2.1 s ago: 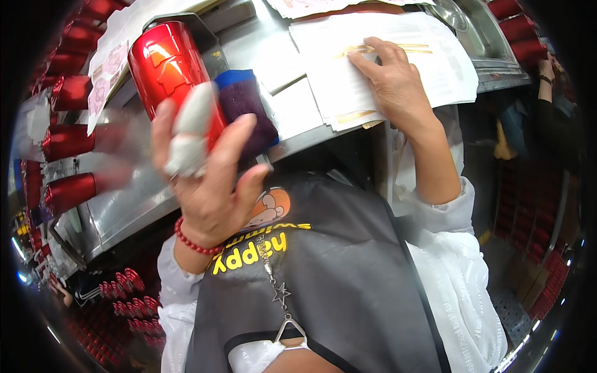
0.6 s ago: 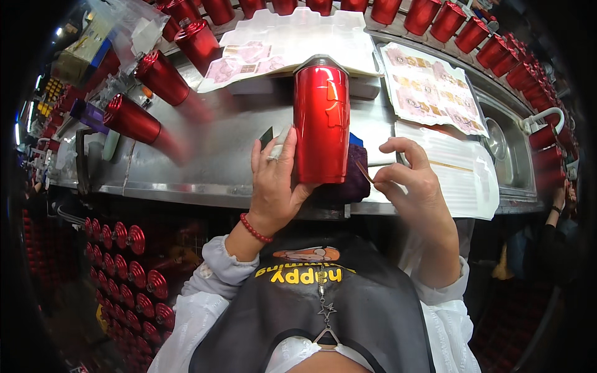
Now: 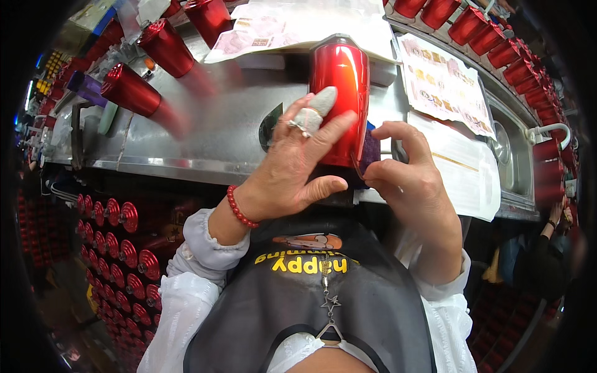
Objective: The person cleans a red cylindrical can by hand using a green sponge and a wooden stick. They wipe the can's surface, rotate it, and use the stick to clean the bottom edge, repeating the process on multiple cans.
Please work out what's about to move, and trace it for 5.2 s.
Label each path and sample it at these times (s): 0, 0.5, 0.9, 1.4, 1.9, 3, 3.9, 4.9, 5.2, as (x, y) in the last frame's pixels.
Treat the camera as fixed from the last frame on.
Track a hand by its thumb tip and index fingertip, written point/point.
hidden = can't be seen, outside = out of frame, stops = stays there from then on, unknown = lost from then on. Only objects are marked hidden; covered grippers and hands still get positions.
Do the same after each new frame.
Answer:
thin gold decal strip: (356, 166) (338, 163) (335, 162) (341, 162) (339, 163) (356, 167) (350, 166) (355, 166) (342, 165)
left hand: (346, 179)/(345, 129) (322, 162)/(310, 158) (314, 155)/(303, 150) (327, 157)/(305, 139) (324, 155)/(305, 137) (318, 177)/(331, 184) (313, 171)/(328, 182) (315, 173)/(333, 181) (307, 171)/(321, 183)
right hand: (371, 179)/(373, 174) (354, 168)/(363, 163) (356, 165)/(365, 163) (358, 166)/(367, 166) (357, 165)/(367, 165) (378, 175)/(391, 175) (371, 169)/(380, 173) (368, 169)/(376, 171) (366, 170)/(377, 172)

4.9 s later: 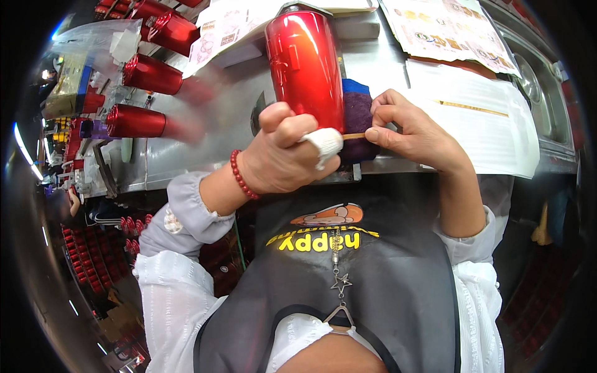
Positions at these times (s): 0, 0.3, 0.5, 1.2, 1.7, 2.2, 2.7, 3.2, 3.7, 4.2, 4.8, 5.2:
thin gold decal strip: (352, 136) (336, 138) (352, 136) (339, 138) (327, 140) (313, 142) (319, 141) (321, 141) (321, 141) (314, 142) (311, 142) (315, 142)
left hand: (311, 153)/(328, 159) (301, 153)/(316, 163) (311, 151)/(330, 158) (303, 152)/(317, 161) (333, 153)/(349, 145) (309, 144)/(283, 105) (309, 134)/(278, 84) (317, 138)/(279, 79) (320, 138)/(280, 76) (299, 146)/(273, 114) (294, 154)/(278, 133) (341, 164)/(355, 152)
right hand: (366, 137)/(379, 137) (364, 138)/(380, 136) (365, 137)/(378, 136) (362, 136)/(376, 138) (362, 134)/(373, 135) (371, 136)/(372, 124) (355, 161)/(331, 142) (357, 160)/(331, 141) (359, 161)/(332, 141) (363, 159)/(336, 135) (363, 160)/(336, 135) (365, 151)/(351, 113)

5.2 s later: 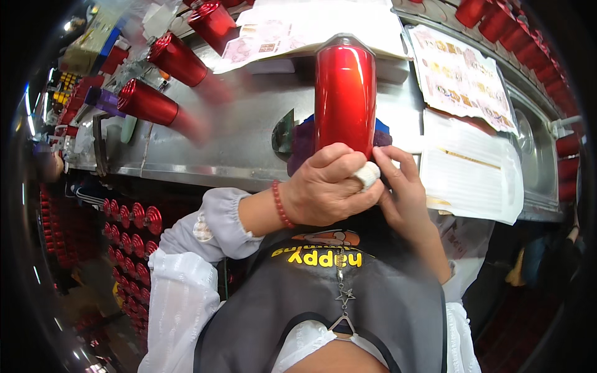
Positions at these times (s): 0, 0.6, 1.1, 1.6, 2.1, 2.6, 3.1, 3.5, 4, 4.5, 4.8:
red metallic bottle: (345, 98) (346, 105) (347, 111) (347, 111) (347, 111) (347, 111) (350, 120) (351, 117) (346, 110) stops
decal with square gold seal: hidden hidden (247, 35) (258, 35) (267, 14) (347, 20) (364, 29) (386, 15) (348, 113) stops
left hand: (358, 193)/(375, 184) (317, 183)/(329, 172) (237, 31)/(238, 33) (248, 30)/(242, 38) (265, 7)/(257, 6) outside (333, 188)/(314, 116) (342, 175)/(321, 98) (337, 170)/(314, 92) (347, 139)/(342, 90) (348, 132)/(340, 78)
right hand: (377, 185)/(376, 150) (379, 182)/(372, 151) (396, 166)/(388, 140) (402, 157)/(394, 132) (432, 111)/(424, 80) outside (360, 13)/(362, 9) (391, 4)/(402, 1) (359, 81)/(371, 76) (361, 135)/(357, 90) (360, 129)/(361, 81)

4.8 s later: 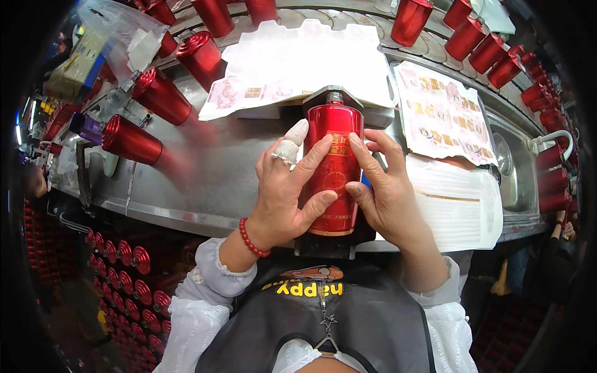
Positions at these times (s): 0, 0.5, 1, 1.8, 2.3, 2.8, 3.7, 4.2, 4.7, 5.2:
dark green squeegee: hidden hidden hidden hidden hidden hidden (273, 167) (272, 194) (268, 209) (253, 198)
green squeegee with black grip: hidden hidden hidden hidden hidden (340, 134) (342, 112) (315, 209) (376, 190) (363, 172)
right hand: (347, 188)/(350, 143) (341, 196)/(342, 149) (343, 196)/(342, 152) (344, 198)/(349, 141) (341, 210)/(350, 140) (342, 144)/(348, 128) (338, 135)/(344, 124) (332, 218)/(323, 207) (369, 187)/(378, 180) (363, 161)/(370, 152)

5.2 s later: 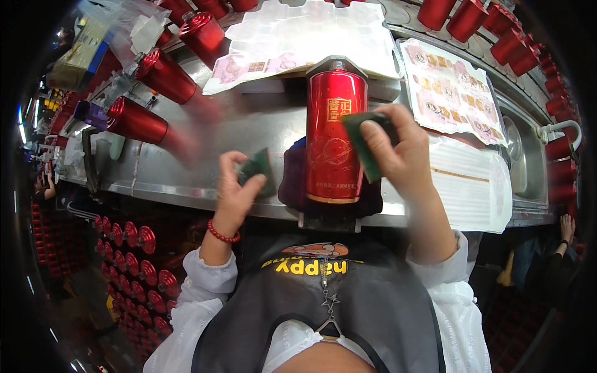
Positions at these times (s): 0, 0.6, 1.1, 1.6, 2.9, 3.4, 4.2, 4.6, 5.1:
thin gold decal strip: (333, 200) (333, 200) (333, 200) (333, 200) (333, 200) (330, 202) (331, 217) (335, 212) (335, 209)
decal with gold characters and round emblem: hidden hidden hidden hidden (474, 81) (474, 81) (478, 91) (479, 66) (466, 85)
dark green squeegee: (257, 173) (309, 159) (285, 154) (317, 133) (255, 180) hidden hidden hidden hidden
green squeegee with black grip: (368, 140) (365, 160) (387, 165) (364, 138) (371, 199) hidden hidden hidden hidden
left hand: (262, 177)/(247, 158) (302, 159)/(296, 131) (298, 148)/(294, 123) (313, 127)/(312, 101) (243, 152)/(262, 149) (310, 202)/(312, 144) (316, 212)/(286, 145) (321, 206)/(297, 140) (328, 203)/(302, 139)
right hand: (367, 128)/(374, 120) (369, 148)/(373, 134) (379, 146)/(383, 136) (369, 119)/(372, 109) (372, 198)/(374, 182) (496, 128)/(490, 115) (489, 91)/(496, 96) (491, 55)/(494, 53) (470, 75)/(474, 74)

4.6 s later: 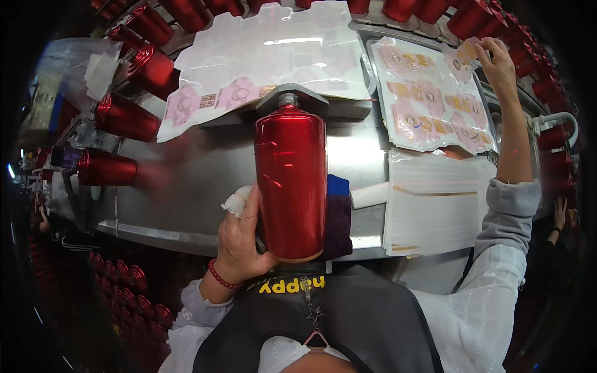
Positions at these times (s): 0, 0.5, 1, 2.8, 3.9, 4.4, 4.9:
decal with gold characters and round emblem: (462, 59) (448, 78) (399, 110) (294, 189) stops
left hand: (290, 244)/(254, 184) (297, 242)/(259, 184) (296, 233)/(260, 178) (298, 236)/(286, 176) (298, 233)/(285, 173) (294, 233)/(282, 171) (293, 233)/(284, 171)
right hand: (475, 44)/(479, 42) (452, 66)/(456, 65) (442, 82)/(450, 71) (312, 198)/(305, 150) (311, 212)/(308, 149) (318, 211)/(316, 154) (314, 236)/(314, 160)

